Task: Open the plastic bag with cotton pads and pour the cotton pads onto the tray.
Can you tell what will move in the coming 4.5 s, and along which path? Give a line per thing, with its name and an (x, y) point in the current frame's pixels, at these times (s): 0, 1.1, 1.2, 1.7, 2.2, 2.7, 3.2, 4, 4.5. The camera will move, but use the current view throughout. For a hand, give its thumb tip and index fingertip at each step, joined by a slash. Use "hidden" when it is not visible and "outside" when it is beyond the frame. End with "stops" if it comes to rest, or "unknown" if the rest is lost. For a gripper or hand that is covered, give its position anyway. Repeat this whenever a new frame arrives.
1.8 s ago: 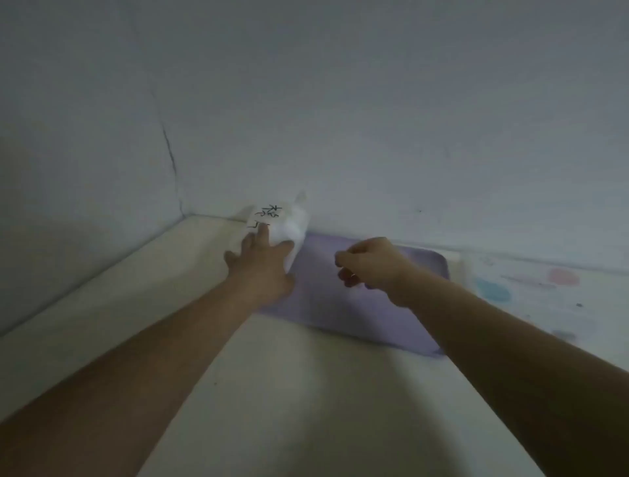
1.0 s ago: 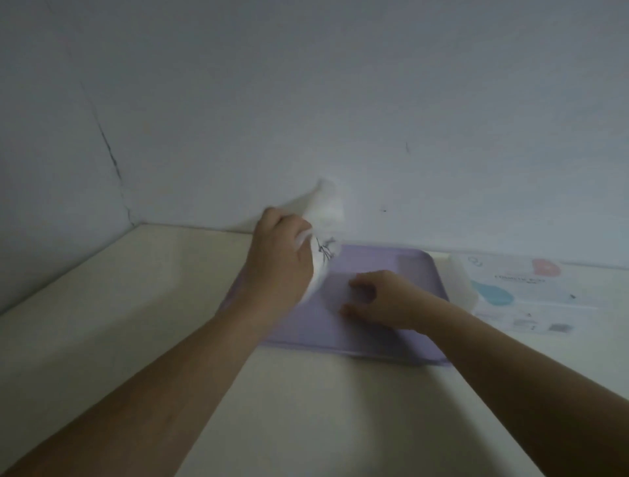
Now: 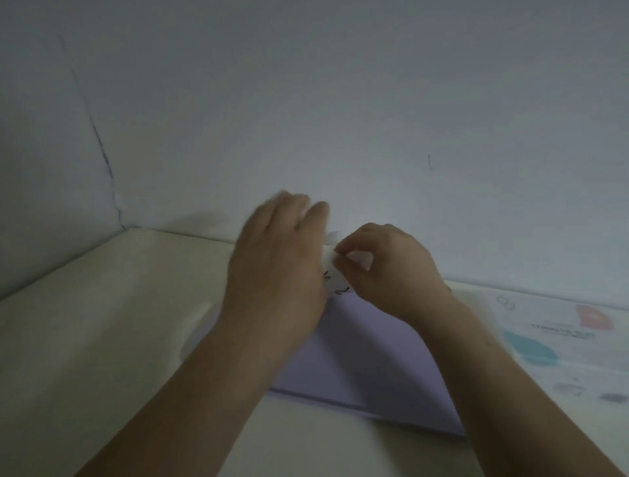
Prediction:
clear plastic bag with black writing: (336, 275) (317, 298) (321, 298) (324, 271) (337, 258) (345, 268) (326, 276) (370, 230) (357, 244)
pile of white cotton pads: hidden (323, 317) (326, 316) (324, 283) (336, 258) (345, 279) (347, 310) (345, 292) (344, 354)
left hand: (300, 263)/(314, 211) (324, 234)/(337, 233) (332, 233)/(340, 231) (292, 225)/(296, 229) (303, 247)/(300, 234) (320, 268)/(325, 260) (355, 337)/(350, 281) (340, 308)/(355, 272) (353, 270)/(353, 274)
right hand: (341, 255)/(339, 256) (342, 238)/(346, 226) (345, 240)/(344, 245) (395, 221)/(397, 226) (405, 231)/(403, 236) (373, 245)/(377, 256) (369, 262)/(391, 260) (435, 203)/(409, 212) (403, 210)/(380, 222)

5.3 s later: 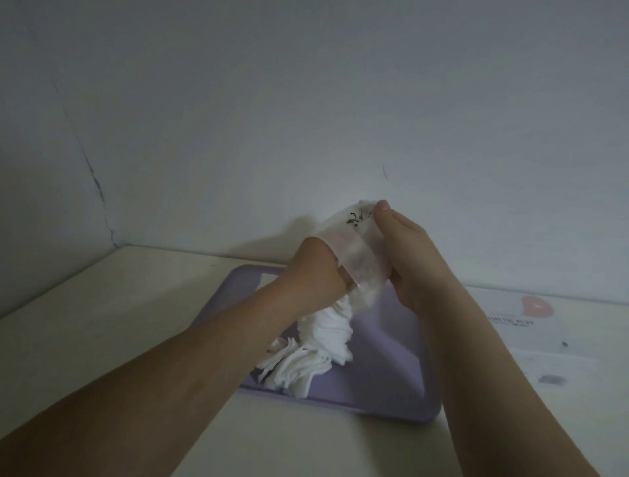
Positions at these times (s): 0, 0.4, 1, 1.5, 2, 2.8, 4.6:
clear plastic bag with black writing: (352, 246) (353, 230) (364, 231) (363, 223) (350, 229) (324, 236) (296, 208)
left hand: (339, 271)/(331, 266) (356, 278)/(342, 287) (338, 266)/(311, 283) (313, 201)/(308, 217) (300, 202)/(298, 206) (288, 220)/(293, 230) (261, 214)/(266, 212)
right hand: (377, 204)/(355, 214) (392, 191)/(366, 191) (415, 187)/(397, 172) (433, 169)/(410, 161) (408, 157)/(381, 169) (339, 263)/(347, 254) (308, 233)/(309, 212)

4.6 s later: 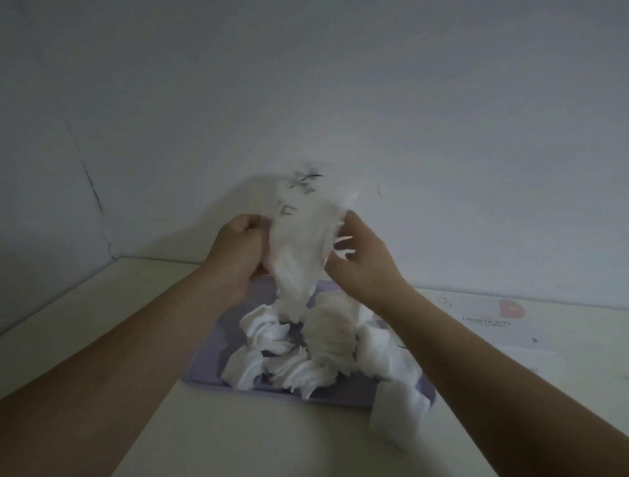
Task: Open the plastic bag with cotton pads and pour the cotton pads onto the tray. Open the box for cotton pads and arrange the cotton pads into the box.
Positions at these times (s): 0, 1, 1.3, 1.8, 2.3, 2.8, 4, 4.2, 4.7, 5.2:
clear plastic bag with black writing: (307, 226) (353, 257) (320, 228) (281, 230) (325, 213) (309, 238) (216, 230) (188, 275) (149, 317) (149, 317)
stack of white cotton pads: (398, 411) (398, 411) (398, 411) (398, 411) (398, 411) (398, 411) (398, 411) (398, 411) (398, 411) (347, 357)
left hand: (273, 230)/(278, 229) (295, 236)/(307, 235) (258, 230)/(269, 223) (229, 210)/(250, 203) (287, 218)/(243, 196) (273, 229)/(267, 254) (198, 270)/(210, 255) (163, 305)/(168, 289) (366, 386)/(368, 341) (303, 349)/(323, 327)

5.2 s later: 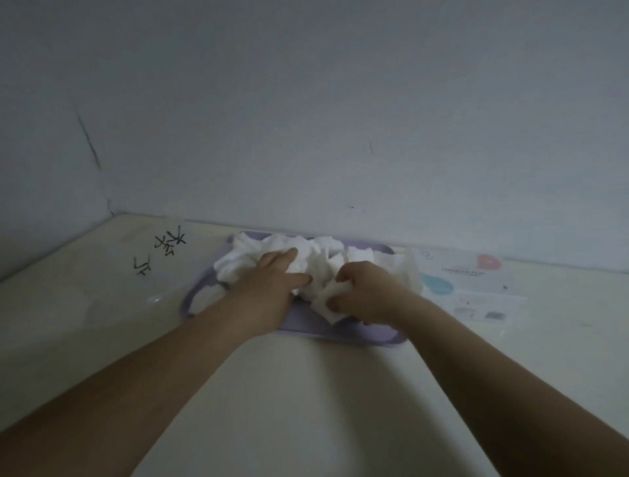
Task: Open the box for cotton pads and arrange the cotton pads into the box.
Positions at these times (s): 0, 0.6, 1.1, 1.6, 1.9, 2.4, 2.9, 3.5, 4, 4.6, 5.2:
clear lidded cotton pad box: (464, 285) (464, 285) (489, 285) (460, 285) (452, 293) stops
stack of white cotton pads: (332, 303) (317, 309) (317, 309) (317, 309) (317, 309) (317, 309) (324, 316) (309, 288) (307, 280) (327, 301) (328, 302)
small bunch of white cotton pads: hidden hidden hidden hidden hidden hidden hidden (372, 269) (348, 285) hidden hidden
left hand: (291, 294)/(311, 276) (439, 299)/(446, 262) (480, 297)/(451, 273) (424, 210)/(409, 183) (427, 269)/(420, 254) (329, 274)/(335, 271) (328, 312)/(320, 289) (309, 292)/(305, 283) (303, 281)/(302, 264) (318, 303)/(315, 288) (327, 298)/(312, 289)
right hand: (331, 302)/(335, 288) (478, 259)/(483, 251) (537, 271)/(511, 281) (523, 290)/(510, 272) (520, 283)/(512, 266) (426, 288)/(427, 278) (338, 306)/(330, 312) (364, 265)/(356, 243) (351, 276)/(348, 273) (336, 298)/(333, 284) (338, 305)/(328, 281)

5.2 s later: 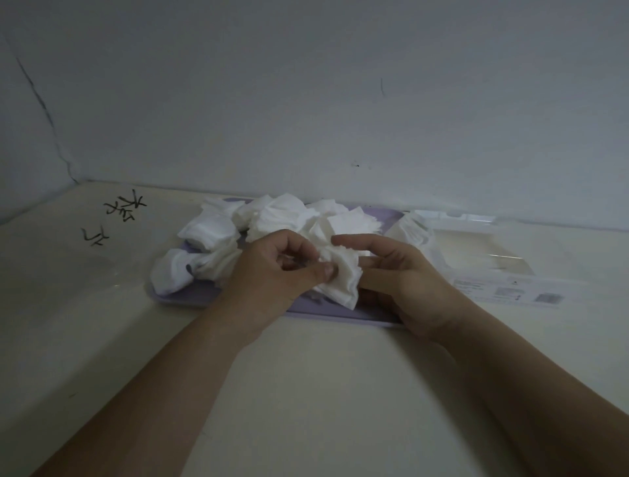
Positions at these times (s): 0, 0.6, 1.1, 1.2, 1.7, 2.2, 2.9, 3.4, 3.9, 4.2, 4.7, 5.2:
stack of white cotton pads: (337, 274) (336, 268) (342, 269) (342, 270) (334, 275) (336, 281) (350, 259) (348, 265) (345, 259) stops
left hand: (336, 269)/(316, 258) (322, 256)/(311, 264) (340, 277)/(325, 240) (341, 277)/(336, 251) (352, 297)/(346, 257) (340, 292)/(337, 266) (322, 255)/(324, 252) (318, 250)/(316, 255) (298, 240)/(299, 242) (316, 236)/(314, 238) (323, 248)/(316, 239) (327, 254)/(324, 246)
right hand: (349, 277)/(337, 248) (355, 256)/(345, 245) (351, 281)/(343, 243) (352, 283)/(340, 245) (343, 245)/(339, 231) (355, 251)/(337, 235) (354, 259)/(346, 232) (349, 259)/(343, 241) (360, 251)/(356, 241) (359, 253)/(357, 241) (357, 256)/(349, 242) (372, 254)/(357, 237)

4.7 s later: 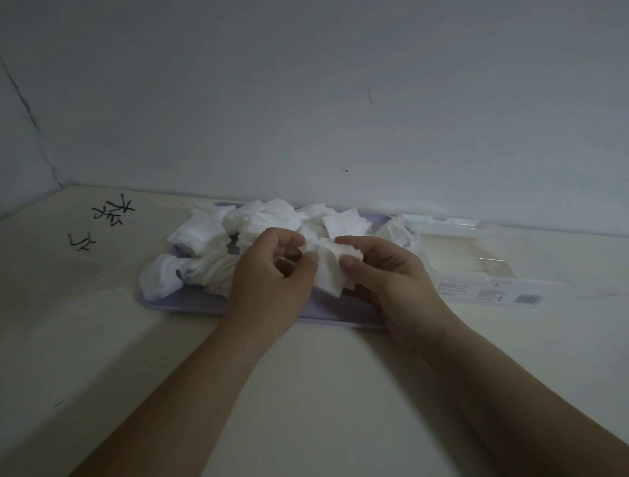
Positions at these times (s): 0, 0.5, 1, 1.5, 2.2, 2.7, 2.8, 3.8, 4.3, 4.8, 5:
stack of white cotton pads: (334, 266) (336, 263) (365, 245) (406, 226) (385, 233) (374, 242) (381, 238) (379, 240) (376, 240) (366, 247) (365, 245)
small bunch of white cotton pads: hidden hidden (317, 234) (347, 239) (363, 245) (363, 239) hidden hidden hidden hidden hidden
small bunch of white cotton pads: hidden hidden hidden hidden hidden hidden (345, 248) (336, 294) (353, 257) (354, 267) (351, 267)
left hand: (312, 253)/(305, 244) (316, 258)/(313, 250) (319, 261)/(319, 249) (348, 229)/(332, 215) (354, 245)/(351, 232) (359, 242)/(349, 229) (352, 250)/(349, 230) (339, 291)/(340, 272) (350, 259)/(350, 238) (343, 266)/(346, 250) (352, 268)/(345, 249)
right hand: (345, 260)/(338, 246) (360, 257)/(346, 242) (370, 246)/(371, 221) (409, 227)/(417, 203) (380, 243)/(379, 219) (366, 240)/(370, 225) (383, 243)/(386, 220) (388, 243)/(391, 221) (373, 254)/(374, 231) (375, 263)/(365, 238) (357, 260)/(362, 235)

